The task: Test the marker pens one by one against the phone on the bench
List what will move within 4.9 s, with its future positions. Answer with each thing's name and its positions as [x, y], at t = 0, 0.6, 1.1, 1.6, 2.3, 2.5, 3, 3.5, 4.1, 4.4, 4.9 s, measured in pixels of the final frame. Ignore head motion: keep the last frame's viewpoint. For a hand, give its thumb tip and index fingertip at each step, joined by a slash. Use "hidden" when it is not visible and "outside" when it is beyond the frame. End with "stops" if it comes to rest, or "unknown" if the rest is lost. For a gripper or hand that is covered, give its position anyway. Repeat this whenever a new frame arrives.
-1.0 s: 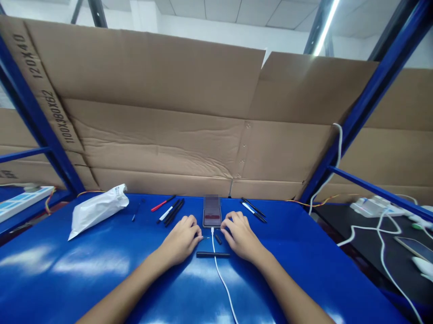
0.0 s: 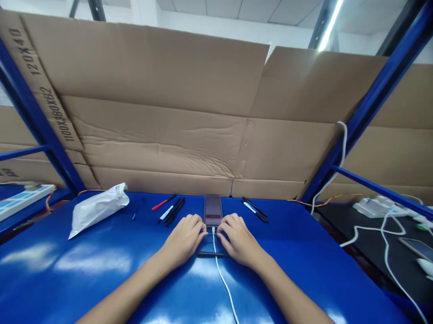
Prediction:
black marker pen: [212, 255] [212, 255] [212, 255] [212, 255] [208, 221] [210, 222] [208, 229] [195, 225] [201, 225] [203, 229] [207, 218]
black pen tip section: hidden hidden hidden hidden [225, 220] [223, 222] [216, 229] hidden hidden hidden hidden
left hand: [206, 230]/[204, 233] [209, 234]/[207, 238] [208, 235]/[211, 239] [206, 236]/[207, 238] [198, 223]/[203, 220] [199, 224]/[204, 222] [202, 231]/[208, 230] [195, 228]/[197, 224] [204, 225]/[205, 228] [208, 228]/[209, 233] [206, 223]/[207, 216]
right hand: [220, 233]/[219, 235] [218, 238]/[215, 238] [220, 236]/[215, 232] [222, 240]/[221, 239] [229, 221]/[227, 221] [226, 225]/[224, 223] [219, 231]/[216, 231] [228, 219]/[224, 216] [215, 230]/[213, 226] [212, 230]/[212, 230] [222, 219]/[217, 218]

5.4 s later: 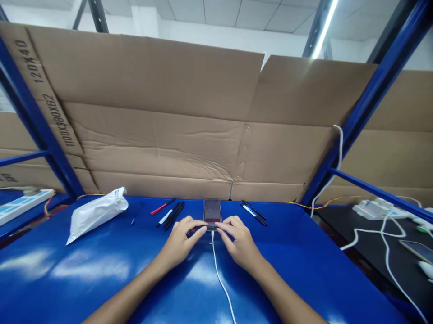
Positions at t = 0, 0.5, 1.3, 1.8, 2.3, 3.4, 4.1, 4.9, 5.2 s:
black marker pen: [208, 227] [209, 227] [199, 240] [200, 234] [198, 222] [206, 230] stops
left hand: [206, 228]/[209, 225] [205, 229]/[209, 226] [198, 242]/[198, 244] [201, 236]/[200, 239] [199, 225]/[195, 226] [202, 231]/[206, 232] stops
right hand: [219, 229]/[211, 224] [220, 231]/[211, 224] [224, 226]/[217, 224] [214, 243]/[211, 237] [227, 224]/[225, 228] [218, 233]/[215, 236] [221, 232]/[220, 233] [221, 235]/[219, 237] [228, 237]/[225, 234]

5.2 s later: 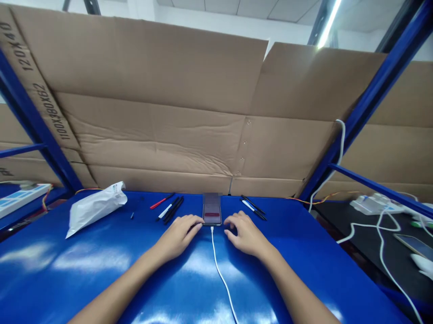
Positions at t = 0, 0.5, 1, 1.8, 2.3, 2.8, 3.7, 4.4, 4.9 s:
black marker pen: [206, 223] [204, 223] [207, 224] [207, 226] [207, 228] [201, 221] [186, 209] stops
white marker pen: [248, 205] [248, 205] [248, 205] [248, 205] [248, 205] [248, 205] [245, 203] [244, 203] [210, 231]
left hand: [201, 225]/[205, 226] [201, 224]/[206, 225] [202, 227]/[207, 228] [205, 229]/[209, 229] [204, 231]/[211, 231] [202, 216]/[196, 201] [185, 206]/[181, 203] [182, 216]/[184, 209] [204, 235]/[209, 233]
right hand: [227, 231]/[224, 228] [223, 223]/[220, 221] [219, 225]/[217, 227] [219, 223]/[219, 235] [217, 225]/[225, 240] [208, 236]/[210, 256] [242, 199]/[237, 210] [250, 208]/[250, 210] [219, 229]/[216, 230]

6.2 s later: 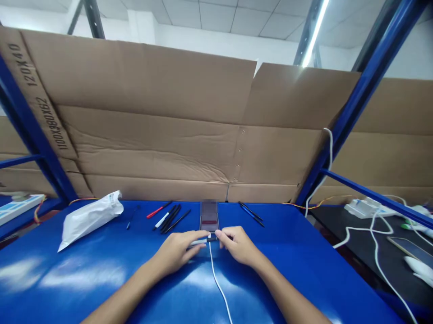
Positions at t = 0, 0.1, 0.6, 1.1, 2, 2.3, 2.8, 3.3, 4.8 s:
white marker pen: [200, 241] [201, 239] [200, 233] [194, 242] [200, 243] [200, 246] [202, 241] [200, 232] [217, 226]
left hand: [203, 245]/[209, 234] [202, 242]/[210, 236] [198, 235]/[203, 238] [194, 230]/[195, 234] [193, 237]/[197, 237] [192, 238]/[200, 238] [202, 241]/[203, 239] [197, 230]/[195, 232] [192, 223]/[190, 230]
right hand: [215, 230]/[220, 249] [215, 231]/[217, 248] [220, 229]/[216, 230] [221, 226]/[221, 232] [227, 233]/[225, 235] [225, 240]/[222, 236] [210, 247]/[207, 244] [218, 248]/[218, 245] [215, 237]/[218, 240]

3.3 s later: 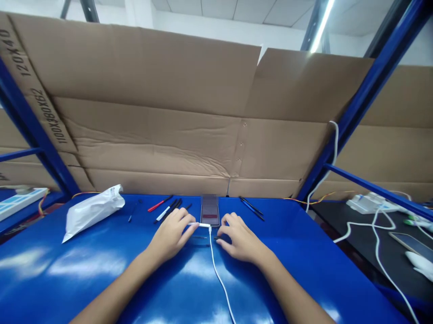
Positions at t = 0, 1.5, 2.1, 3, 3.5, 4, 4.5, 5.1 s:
white marker pen: [200, 225] [217, 219] [210, 221] [206, 256] stops
thin pen refill: [200, 238] [200, 238] [200, 238] [202, 235] [203, 234] [209, 225] stops
left hand: [197, 224]/[196, 225] [193, 216]/[191, 223] [196, 219]/[197, 214] [206, 243]/[209, 243] [204, 234]/[205, 237] [206, 227]/[206, 228] [207, 231]/[208, 230] [207, 231]/[208, 233]
right hand: [218, 241]/[219, 238] [216, 230]/[218, 233] [221, 225]/[215, 225] [223, 229]/[221, 231] [222, 227]/[221, 230] [217, 222]/[218, 223] [211, 228]/[213, 230] [211, 229]/[212, 233]

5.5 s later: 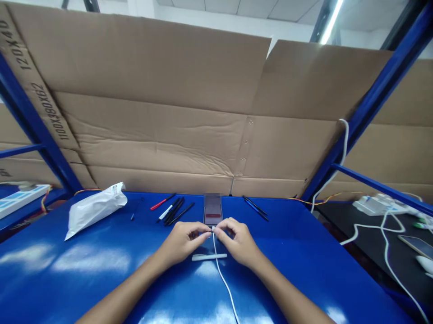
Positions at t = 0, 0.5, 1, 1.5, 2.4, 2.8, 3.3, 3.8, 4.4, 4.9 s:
white marker pen: [209, 257] [209, 257] [209, 257] [209, 257] [209, 257] [210, 257] [204, 232] [207, 237] [200, 241] [200, 239]
black pen tip section: [221, 241] [221, 241] [221, 241] [221, 241] [220, 241] [221, 235] [222, 229] [218, 234] [209, 246] [210, 243]
thin pen refill: [212, 229] [204, 237] [202, 235] [206, 233] [208, 238] [209, 242] [209, 242] hidden hidden hidden
left hand: [209, 233]/[212, 235] [203, 245]/[203, 246] [194, 231]/[192, 236] [196, 230]/[194, 235] [202, 235]/[200, 237] [207, 268]/[210, 259] [198, 233]/[204, 232] [206, 237]/[210, 239] [202, 245]/[202, 247] [200, 240]/[202, 242]
right hand: [216, 228]/[216, 234] [226, 232]/[225, 233] [225, 230]/[224, 231] [223, 234]/[222, 235] [223, 231]/[221, 232] [225, 233]/[225, 232] [224, 231]/[222, 230] [216, 237]/[213, 235] [228, 219]/[223, 217] [228, 218]/[222, 219]

